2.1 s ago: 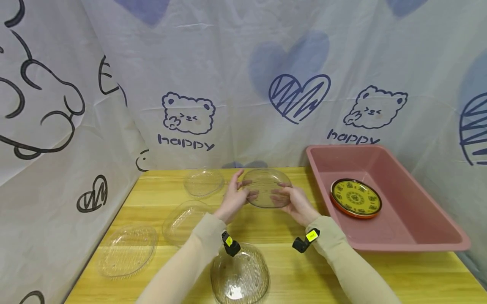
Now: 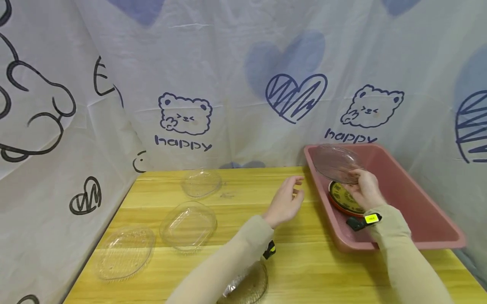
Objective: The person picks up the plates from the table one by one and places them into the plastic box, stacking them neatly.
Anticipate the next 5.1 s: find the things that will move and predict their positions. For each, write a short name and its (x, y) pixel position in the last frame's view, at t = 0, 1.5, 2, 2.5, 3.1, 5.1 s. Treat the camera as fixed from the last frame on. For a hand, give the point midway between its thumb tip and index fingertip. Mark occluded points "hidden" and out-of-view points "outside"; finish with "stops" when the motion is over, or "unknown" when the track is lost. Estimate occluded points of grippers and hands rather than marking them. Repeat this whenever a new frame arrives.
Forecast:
smoky transparent plate: (337, 164) (360, 179) (358, 185) (356, 188) (354, 194) hidden
left hand: (300, 182) (320, 211) unknown
right hand: (341, 166) (366, 175) (367, 180) (365, 185) (370, 185) unknown

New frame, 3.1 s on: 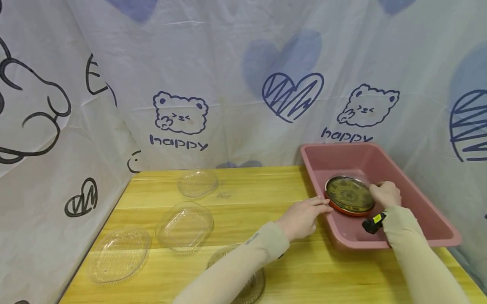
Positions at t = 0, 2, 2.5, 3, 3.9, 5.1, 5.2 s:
left hand: (316, 211) (317, 210) (317, 210) (316, 209) (266, 197) (181, 203) (179, 205)

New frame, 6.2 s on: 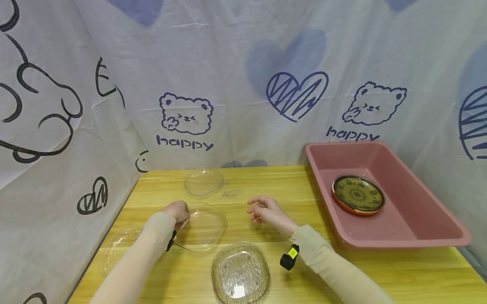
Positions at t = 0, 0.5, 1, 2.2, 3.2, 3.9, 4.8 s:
clear plastic plate: (199, 226) (208, 224) (220, 211) (250, 192) (255, 191) (266, 180) (314, 160)
left hand: (191, 214) (199, 206) (210, 195) (232, 186) (235, 185) (234, 181) (277, 185)
right hand: (249, 203) (251, 203) (260, 198) (265, 185) (269, 188) (280, 178) (321, 160)

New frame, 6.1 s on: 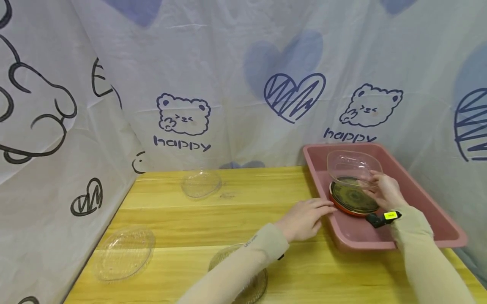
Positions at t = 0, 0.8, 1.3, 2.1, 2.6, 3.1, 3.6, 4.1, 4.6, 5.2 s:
clear plastic plate: (355, 169) (359, 178) (359, 183) (360, 187) stops
left hand: (322, 210) (321, 210) (321, 211) (321, 211) (321, 210) (320, 211) (320, 211) (319, 209) (284, 201) (241, 229)
right hand: (361, 172) (368, 177) (369, 181) (373, 184) (377, 186) (374, 189) (373, 189) (374, 185) (354, 164) (282, 182)

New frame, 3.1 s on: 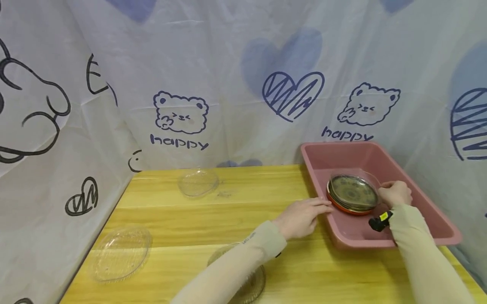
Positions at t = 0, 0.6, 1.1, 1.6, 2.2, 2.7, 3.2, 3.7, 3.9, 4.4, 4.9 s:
smoky ribbed transparent plate: (239, 276) (239, 276) (239, 276) (239, 276) (239, 276) (235, 276) (236, 276) (232, 263) (230, 254) (230, 249) (229, 241)
left hand: (318, 210) (318, 210) (317, 208) (282, 200) (239, 228) (233, 243) (232, 245) (232, 234) (229, 225) (228, 223) (227, 218)
right hand: (371, 188) (371, 188) (371, 184) (352, 163) (280, 181) (256, 207) (255, 211) stops

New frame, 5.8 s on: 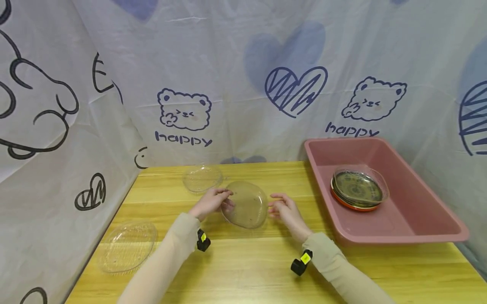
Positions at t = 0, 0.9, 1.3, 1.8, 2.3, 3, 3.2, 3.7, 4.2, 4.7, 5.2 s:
smoky ribbed transparent plate: (244, 205) (253, 191) (261, 193) (264, 193) (265, 191) (286, 165) (300, 158) (336, 156) (355, 162) (368, 168) (371, 172)
left hand: (232, 191) (237, 183) (244, 186) (247, 186) (244, 183) (255, 169) (270, 172) (307, 188) (329, 203) (324, 209) (324, 208)
right hand: (269, 197) (270, 187) (269, 191) (272, 192) (274, 188) (297, 165) (312, 159) (344, 162) (357, 163) (371, 167) (378, 170)

